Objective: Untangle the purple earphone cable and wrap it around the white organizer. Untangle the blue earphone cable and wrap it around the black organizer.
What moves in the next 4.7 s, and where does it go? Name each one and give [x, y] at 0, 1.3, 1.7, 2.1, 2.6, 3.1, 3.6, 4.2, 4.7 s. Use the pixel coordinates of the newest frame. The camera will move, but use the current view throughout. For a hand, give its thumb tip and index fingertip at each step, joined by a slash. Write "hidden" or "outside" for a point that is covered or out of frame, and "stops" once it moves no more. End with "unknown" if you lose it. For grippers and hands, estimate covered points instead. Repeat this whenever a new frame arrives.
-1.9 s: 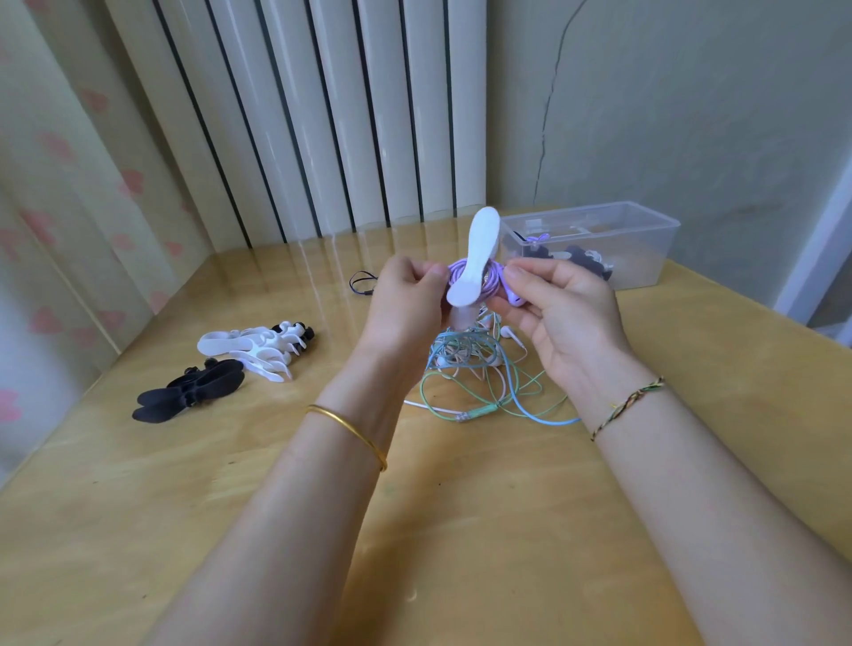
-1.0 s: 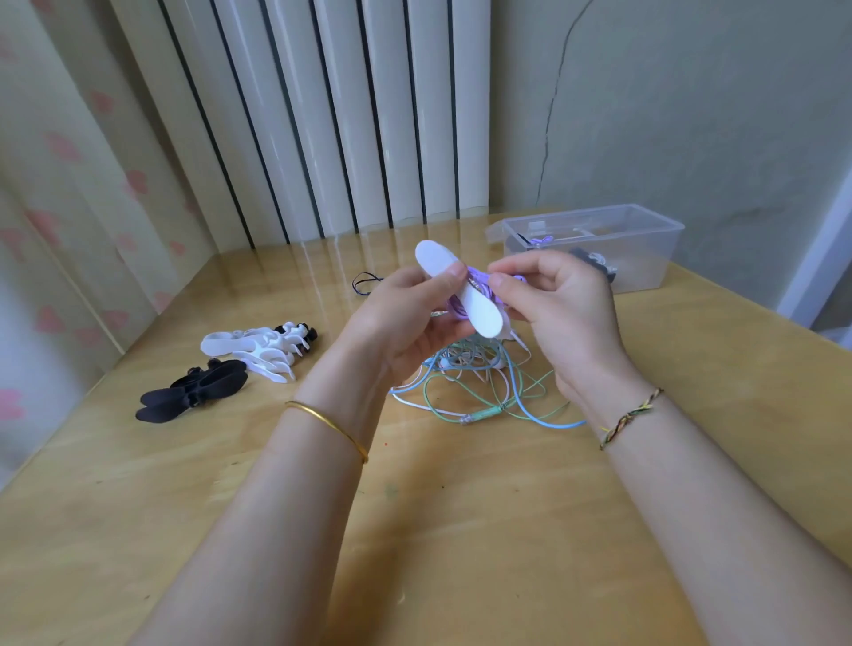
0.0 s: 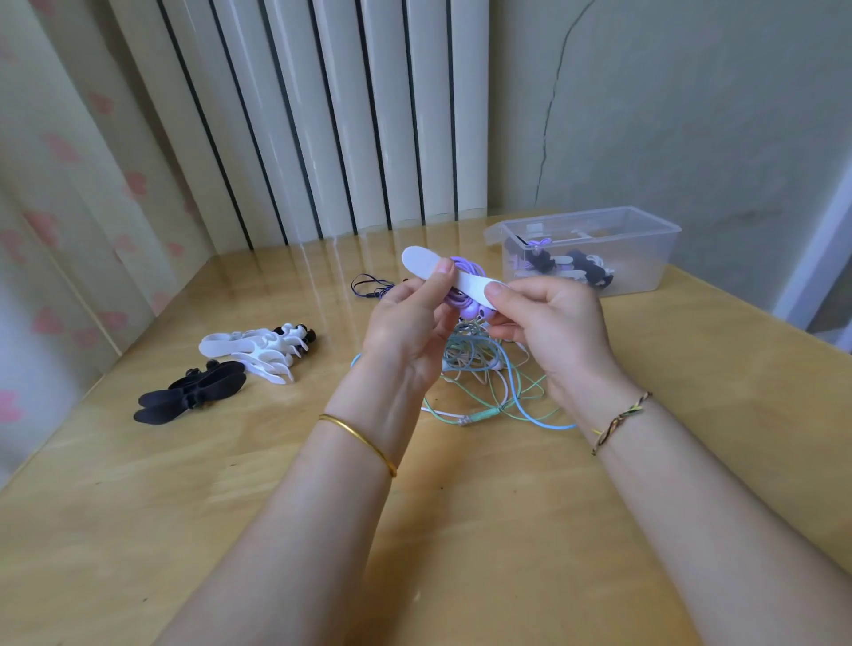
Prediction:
purple earphones wound on white organizer: [461, 284] [605, 194] [584, 209] [578, 218] [563, 240] stops
light blue earphones: [482, 369] [482, 369] [482, 369] [482, 369] [482, 353] [533, 301] [517, 274] [488, 310] [525, 299]
left hand: [451, 261]/[456, 275] [513, 226]/[529, 215] [508, 234]/[519, 216] [459, 278]/[476, 257] [445, 326]/[460, 310] [455, 329]/[457, 331] [456, 321]/[453, 318] [465, 313]/[448, 312] [456, 304]/[448, 299]
right hand: [486, 289]/[484, 301] [604, 204]/[599, 199] [577, 244]/[580, 253] [535, 252]/[526, 272] [491, 329]/[495, 334] [580, 243]/[594, 253] [559, 227]/[554, 246] [476, 296]/[481, 315] [551, 235]/[548, 249]

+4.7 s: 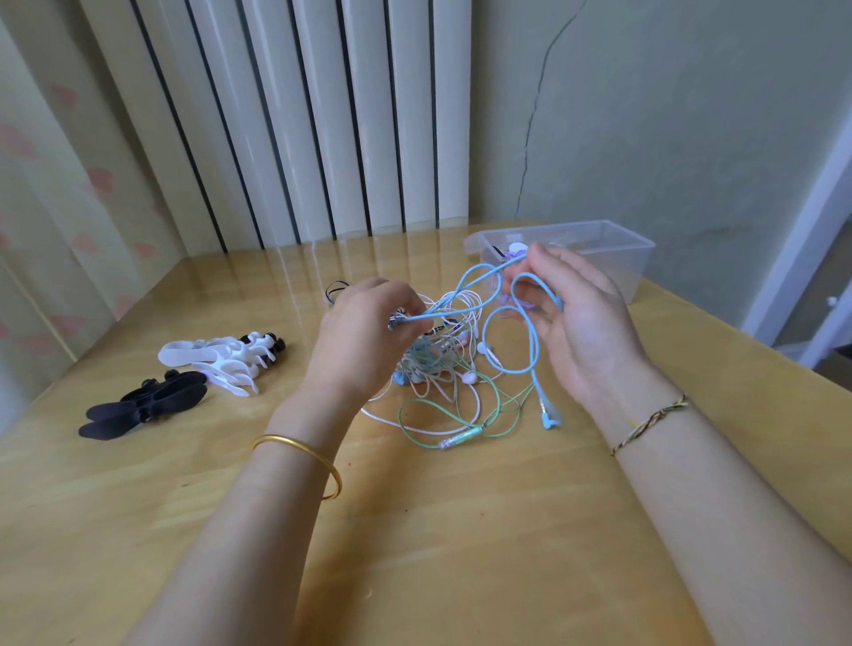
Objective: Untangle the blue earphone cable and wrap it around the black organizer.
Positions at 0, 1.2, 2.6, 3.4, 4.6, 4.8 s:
light blue earphones: [499, 313] [512, 289] [558, 344] [548, 335] [532, 329] [504, 335]
left hand: [428, 317]/[421, 312] [519, 337]/[484, 321] [456, 324]/[459, 327] [466, 316]/[475, 314] [415, 306]/[427, 299] [413, 302]/[429, 290]
right hand: [524, 249]/[521, 264] [545, 239]/[548, 268] [617, 284]/[586, 256] [548, 242]/[565, 274] [545, 262]/[569, 285] [509, 279]/[525, 296]

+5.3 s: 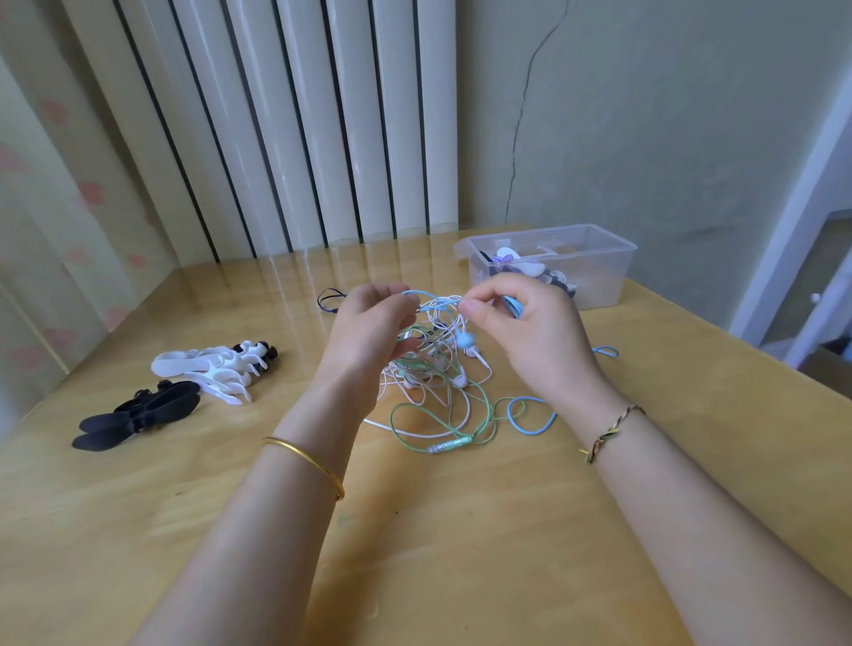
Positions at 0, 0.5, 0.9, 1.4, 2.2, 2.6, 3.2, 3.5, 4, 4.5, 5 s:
light blue earphones: [486, 322] [477, 316] [471, 315] [491, 310] [489, 305] [489, 309] [511, 320] [550, 329] [629, 439] [647, 431] [594, 401]
left hand: [414, 300]/[415, 291] [411, 290]/[420, 286] [399, 283]/[413, 286] [412, 292]/[420, 275] [414, 267]/[428, 276] [411, 270]/[422, 284] [423, 277]/[422, 288] [489, 307]/[501, 313] [613, 460]/[624, 419] [593, 365]/[595, 368] [530, 314]/[562, 293]
right hand: [460, 303]/[462, 310] [461, 315]/[462, 314] [462, 315]/[459, 313] [489, 291]/[486, 294] [491, 286]/[487, 284] [498, 285]/[492, 284] [521, 250]/[517, 247] [548, 258]/[543, 260] [592, 349]/[585, 356] [645, 358]/[648, 368] [606, 376]/[613, 386]

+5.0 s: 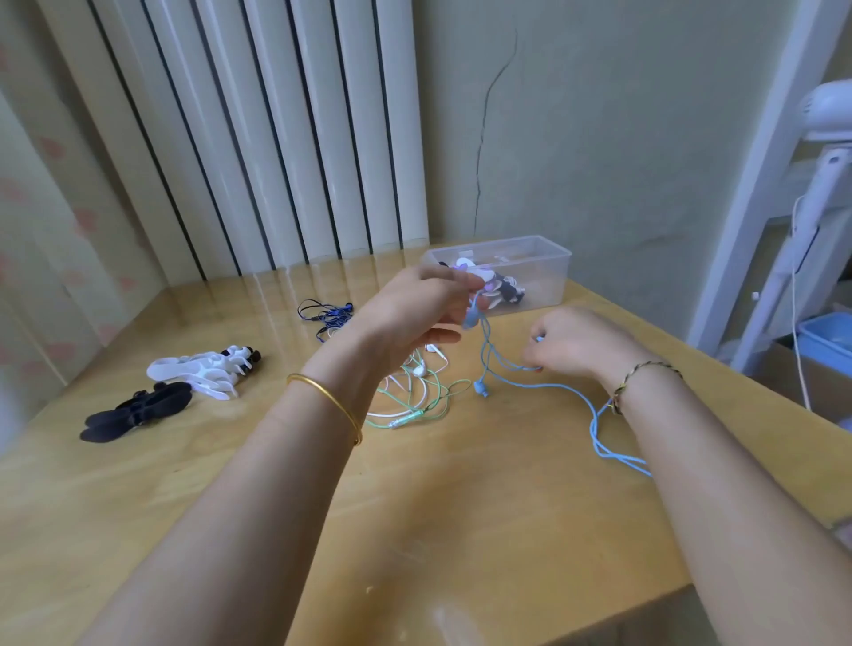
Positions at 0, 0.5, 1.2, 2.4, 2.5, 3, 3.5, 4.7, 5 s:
light blue earphones: [519, 376] [529, 367] [518, 373] [519, 356] [517, 358] [519, 342] [508, 344] [505, 367] [521, 374]
left hand: [461, 307]/[486, 289] [439, 267]/[446, 267] [456, 304]/[470, 320] [481, 299]/[504, 323] [464, 275]/[488, 284] [480, 300]/[457, 317] [388, 253]/[403, 277] [415, 264]/[434, 259] [443, 295]/[445, 318]
right hand: [533, 358]/[539, 365] [556, 318]/[552, 320] [481, 273]/[482, 279] [505, 279]/[501, 292] [494, 296]/[489, 313] [501, 305]/[484, 303] [527, 332]/[502, 329] [468, 295]/[466, 335] [510, 271]/[510, 286]

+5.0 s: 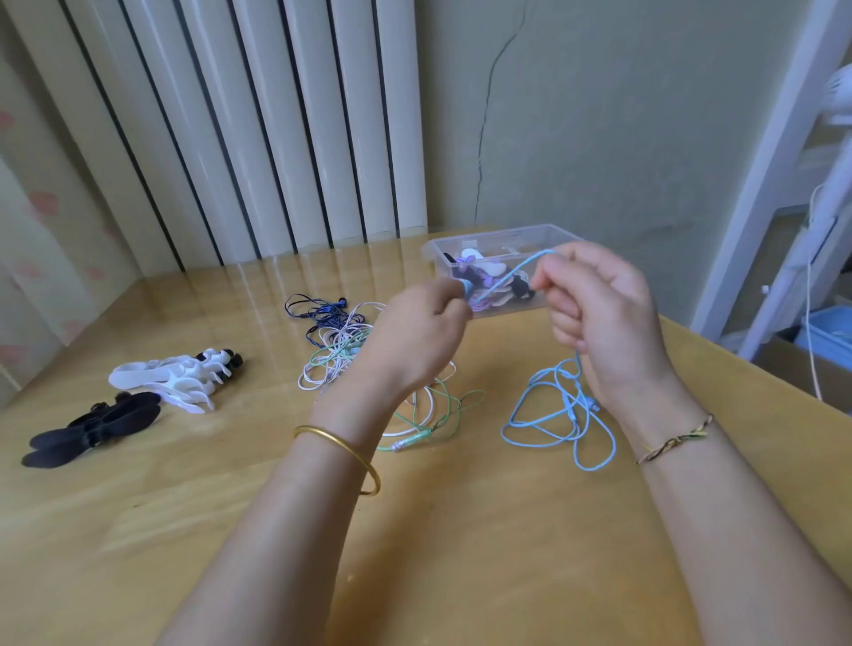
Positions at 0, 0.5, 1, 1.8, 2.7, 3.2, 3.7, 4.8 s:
light blue earphones: [552, 393] [537, 396] [556, 399] [558, 377] [530, 384] [525, 357] [521, 369] [503, 347]
left hand: [456, 295]/[458, 322] [448, 257]/[477, 259] [473, 266]/[487, 304] [441, 292]/[426, 315] [458, 284]/[452, 313] [438, 267]/[433, 272] [412, 265]/[434, 268] [472, 259]/[487, 303]
right hand: [543, 268]/[542, 287] [481, 326]/[486, 364] [512, 305]/[509, 323] [493, 333]/[516, 304] [565, 301]/[539, 288] [489, 302]/[503, 333] [487, 333]/[508, 363] [510, 292]/[508, 303]

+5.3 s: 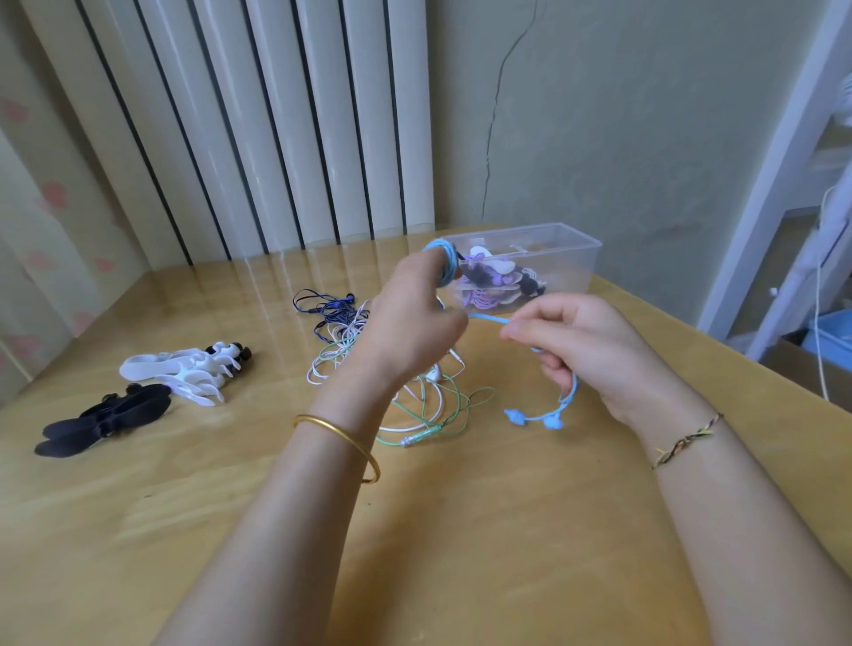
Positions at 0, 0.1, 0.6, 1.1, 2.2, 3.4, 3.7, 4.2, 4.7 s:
light blue earphones: [490, 320] [494, 324] [500, 307] [502, 314] [477, 300] [490, 290] [495, 300] [477, 314] [473, 340]
left hand: [453, 306]/[467, 279] [458, 318]/[453, 295] [440, 276]/[418, 293] [500, 308]/[475, 315] [461, 252]/[498, 265] [476, 293]/[516, 279] [475, 307]/[495, 320] [469, 321]/[500, 325] [460, 333]/[497, 341]
right hand: [506, 331]/[506, 342] [514, 333]/[507, 338] [532, 325]/[514, 319] [498, 312]/[499, 251] [509, 304]/[495, 328] [503, 310]/[508, 315] [493, 308]/[504, 288] [475, 331]/[476, 299] [465, 342]/[456, 306]

